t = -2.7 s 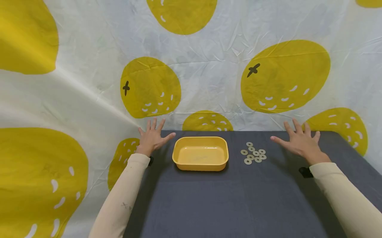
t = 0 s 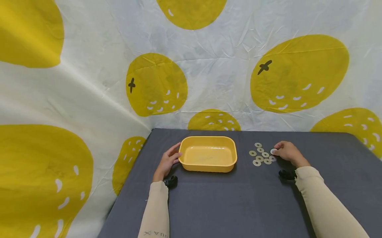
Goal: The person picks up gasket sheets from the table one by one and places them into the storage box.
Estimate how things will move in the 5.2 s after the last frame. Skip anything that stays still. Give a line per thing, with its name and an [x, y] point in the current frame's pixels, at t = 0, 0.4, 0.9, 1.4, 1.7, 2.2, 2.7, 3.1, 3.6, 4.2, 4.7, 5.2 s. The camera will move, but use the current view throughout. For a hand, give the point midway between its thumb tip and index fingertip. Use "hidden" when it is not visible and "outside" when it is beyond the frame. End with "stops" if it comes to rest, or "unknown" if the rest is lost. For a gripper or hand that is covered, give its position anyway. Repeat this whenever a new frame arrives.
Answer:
flat metal washer: [274, 151] [270, 144] [255, 141] [234, 135] [221, 136] [207, 138] [194, 142] [190, 145] [191, 151] stops
right hand: [280, 151] [274, 143] [258, 141] [239, 135] [227, 135] [212, 137] [199, 141] [193, 144] [194, 151] [196, 152] [196, 143] [230, 136]

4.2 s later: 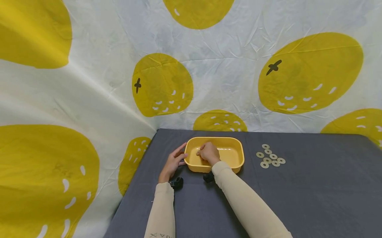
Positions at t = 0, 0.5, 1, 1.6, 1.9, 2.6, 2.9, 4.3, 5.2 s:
flat metal washer: [281, 161] [281, 161] [281, 161] [281, 161] [280, 159] [281, 160] [281, 160] [282, 155] [273, 145]
right hand: [202, 153] [202, 144] [237, 137] [277, 150] [283, 155] [287, 160] [287, 160] [287, 156] [277, 145]

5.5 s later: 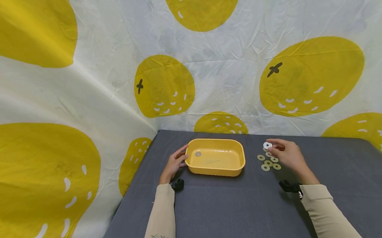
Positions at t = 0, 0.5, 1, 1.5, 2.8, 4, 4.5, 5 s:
flat metal washer: [267, 145] [251, 146] [235, 143] [220, 142] [203, 146] [205, 154] stops
right hand: [272, 146] [256, 146] [240, 143] [224, 141] [206, 145] [208, 153] [209, 153] [209, 143]

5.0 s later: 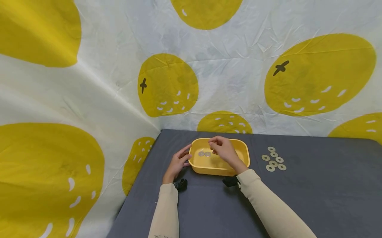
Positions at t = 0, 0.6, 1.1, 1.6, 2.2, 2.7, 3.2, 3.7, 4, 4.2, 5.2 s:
flat metal washer: [282, 167] [282, 167] [282, 167] [282, 167] [281, 166] [282, 165] [283, 164] [280, 156] [278, 152] [275, 150] [249, 149]
right hand: [213, 143] [267, 146] [281, 156] [287, 168] [287, 169] [287, 169] [285, 167] [283, 156] [281, 153] [279, 151] [253, 149]

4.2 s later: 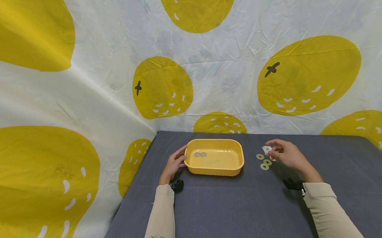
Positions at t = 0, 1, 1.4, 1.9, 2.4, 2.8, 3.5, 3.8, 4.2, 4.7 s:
flat metal washer: [267, 149] [243, 149] [227, 150] [215, 148] [212, 149] [210, 150] [210, 156] stops
right hand: [271, 150] [247, 149] [231, 151] [218, 149] [216, 149] [213, 149] [213, 154] [213, 155] [214, 154] [213, 142]

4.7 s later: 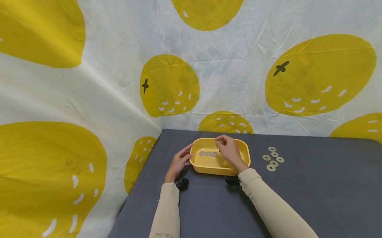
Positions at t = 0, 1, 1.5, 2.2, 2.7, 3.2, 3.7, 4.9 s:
flat metal washer: [280, 159] [280, 159] [279, 158] [280, 160] [280, 159] [281, 159] [281, 149] [238, 146]
right hand: [219, 142] [280, 148] [284, 157] [286, 161] [286, 161] [284, 158] [284, 149] [243, 147]

